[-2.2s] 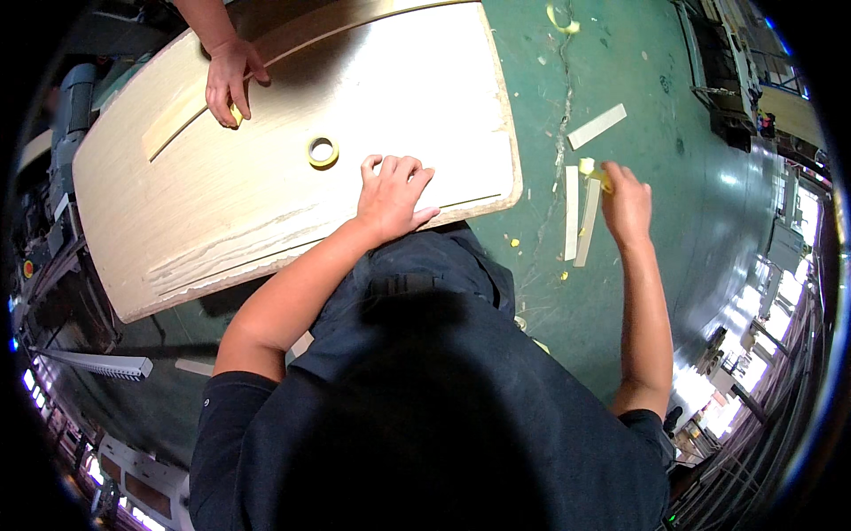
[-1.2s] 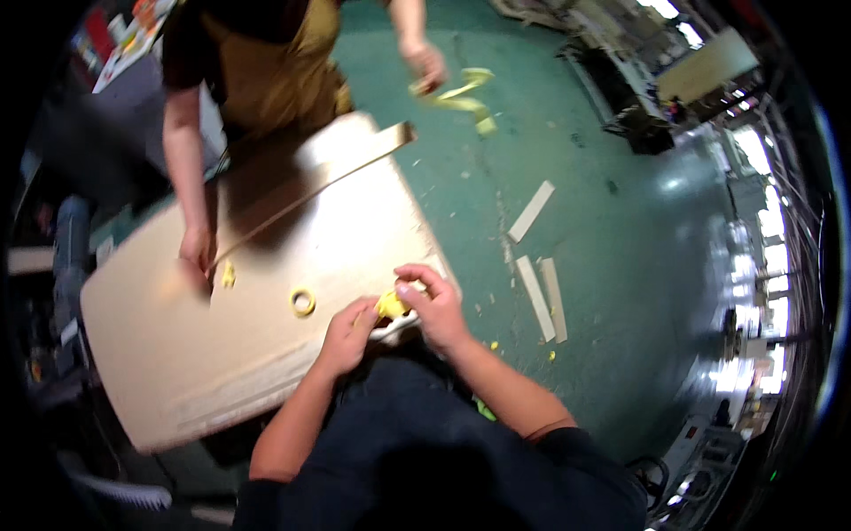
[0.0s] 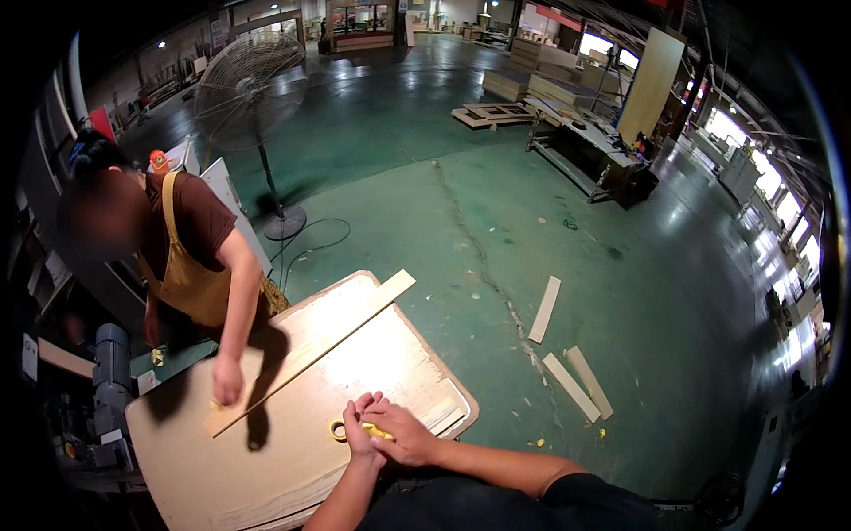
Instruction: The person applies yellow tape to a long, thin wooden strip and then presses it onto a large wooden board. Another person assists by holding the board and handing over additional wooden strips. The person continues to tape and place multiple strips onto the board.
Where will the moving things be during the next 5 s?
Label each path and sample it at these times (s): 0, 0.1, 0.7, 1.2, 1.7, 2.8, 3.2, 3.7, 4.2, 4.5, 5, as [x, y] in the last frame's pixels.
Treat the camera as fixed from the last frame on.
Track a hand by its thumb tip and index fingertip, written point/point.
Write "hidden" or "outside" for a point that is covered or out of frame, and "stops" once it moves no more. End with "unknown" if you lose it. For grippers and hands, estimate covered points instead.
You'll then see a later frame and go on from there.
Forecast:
crumpled wad of yellow tape: [375, 431] [370, 425] hidden hidden hidden hidden hidden [375, 307] stops
pair of long wooden strips: [319, 348] [319, 348] [319, 348] [319, 348] [319, 348] [310, 372] [314, 375] [323, 371] [327, 366] stops
left hand: [349, 403]/[367, 395] [351, 399]/[368, 385] [338, 410]/[383, 392] [343, 405]/[396, 408] [346, 417]/[382, 418] [414, 324]/[397, 301] [407, 319]/[393, 298] stops
right hand: [374, 434]/[366, 408] [368, 435]/[363, 401] [364, 460]/[343, 420] [374, 496]/[343, 429] [357, 458]/[329, 421] [414, 299]/[414, 305] [411, 300]/[419, 301] [418, 297]/[423, 301] [414, 293]/[420, 298] [412, 294]/[418, 296] [401, 290]/[404, 295]

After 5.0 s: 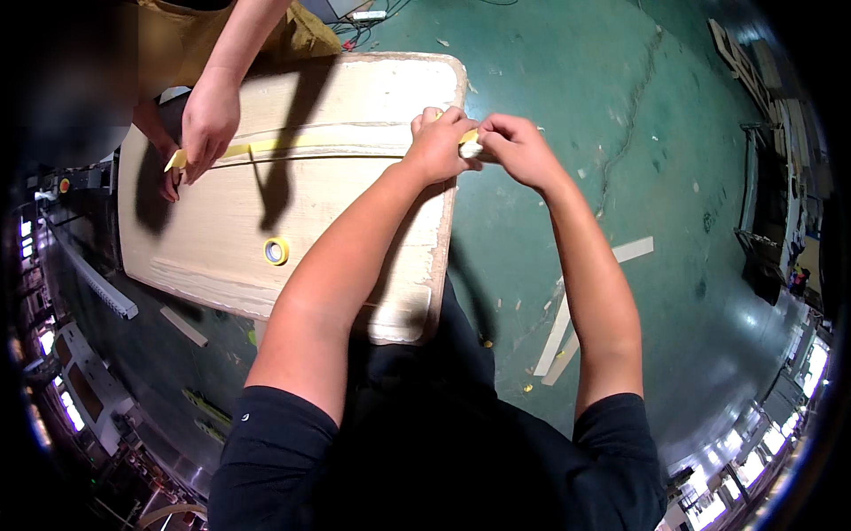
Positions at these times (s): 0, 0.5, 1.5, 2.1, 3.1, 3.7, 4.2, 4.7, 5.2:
crumpled wad of yellow tape: [437, 117] hidden hidden hidden hidden [349, 338] [366, 318] [370, 294] [374, 270]
pair of long wooden strips: [253, 296] [253, 296] [253, 296] [253, 296] [253, 296] [246, 286] [253, 281] [263, 276] [286, 244]
pair of long wooden strips: [339, 141] [325, 144] [327, 141] [324, 141] [319, 127] [324, 133] stops
long strip of yellow tape: [339, 139] [318, 140] [447, 47] stops
left hand: [472, 160]/[477, 127] [430, 163]/[436, 147] [303, 174]/[307, 135] [303, 174]/[308, 134] [325, 153]/[327, 117] [346, 326]/[358, 329] [346, 297]/[359, 301] [351, 284]/[359, 294] [371, 275]/[370, 267]
right hand: [480, 133]/[479, 140] [487, 156]/[473, 124] [471, 156]/[470, 111] [472, 153]/[493, 112] [545, 237]/[548, 228] [400, 313]/[380, 274] [409, 301]/[396, 273] [392, 309]/[381, 285] [422, 263]/[402, 242]

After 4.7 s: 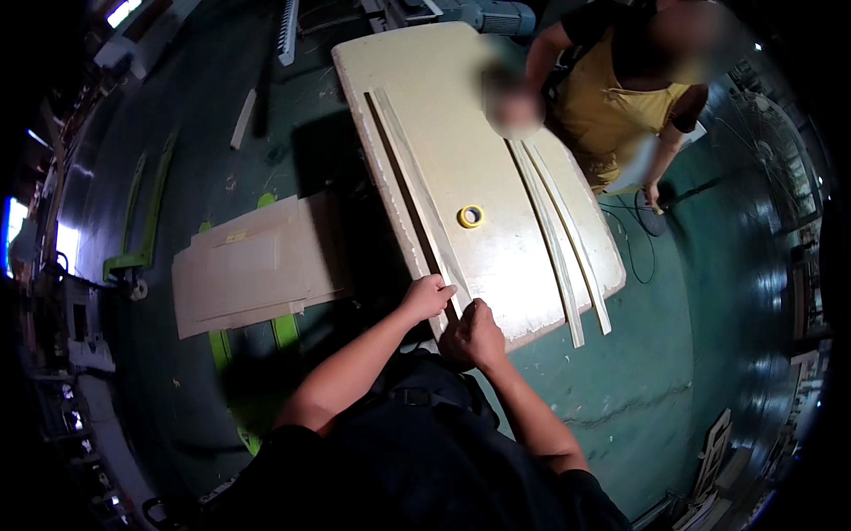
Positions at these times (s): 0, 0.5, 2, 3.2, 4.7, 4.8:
crumpled wad of yellow tape: [454, 306] [471, 300] hidden [419, 348] [408, 347] [409, 347]
pair of long wooden strips: [419, 206] [453, 220] [513, 284] [513, 217] [523, 210] [520, 215]
pair of long wooden strips: [558, 232] [558, 232] [558, 232] [531, 218] stops
left hand: [455, 287]/[445, 297] [467, 299]/[470, 295] [461, 347]/[465, 350] [420, 347]/[426, 342] [405, 346]/[409, 342] [407, 345]/[412, 342]
right hand: [457, 329]/[474, 310] [495, 331]/[500, 309] [496, 324]/[514, 313] [531, 308]/[550, 296] [545, 314]/[561, 299] [541, 313]/[558, 299]

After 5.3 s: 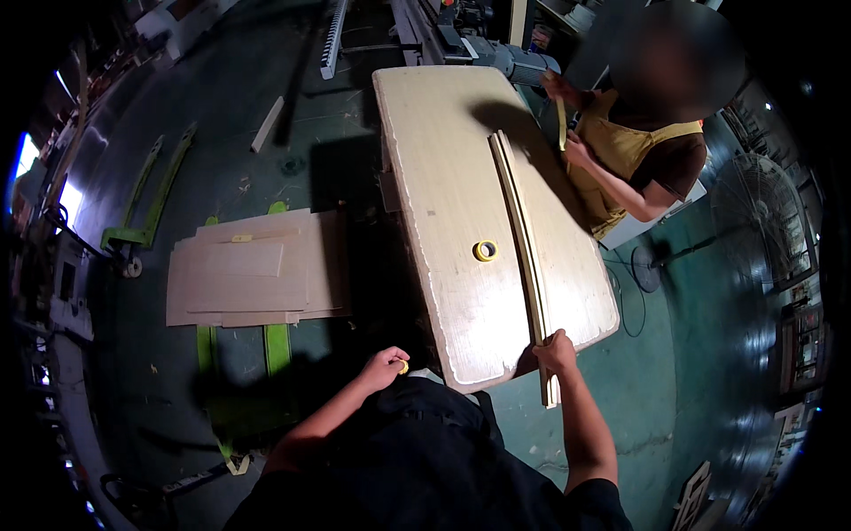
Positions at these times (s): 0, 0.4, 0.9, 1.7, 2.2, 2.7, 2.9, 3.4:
crumpled wad of yellow tape: [403, 366] [400, 367] [440, 350] hidden hidden hidden hidden hidden
pair of long wooden strips: [527, 259] [532, 259] [514, 257] [315, 254] [255, 248] [227, 249] [225, 241] [223, 255]
pair of long wooden strips: [535, 259] [543, 259] [523, 257] [354, 220] [258, 236] [230, 230] [224, 230] [221, 243]
left hand: [403, 363]/[407, 360] [401, 364]/[405, 359] [445, 333]/[453, 334] [361, 313]/[380, 282] [279, 286]/[294, 274] [240, 253]/[247, 253] [242, 243]/[250, 243] [235, 243]/[243, 249]
right hand: [536, 350]/[554, 341] [539, 349]/[558, 339] [520, 387]/[535, 366] [442, 364]/[441, 375] [339, 343]/[349, 348] [279, 293]/[303, 298] [269, 284]/[290, 277] [288, 261]/[290, 247]

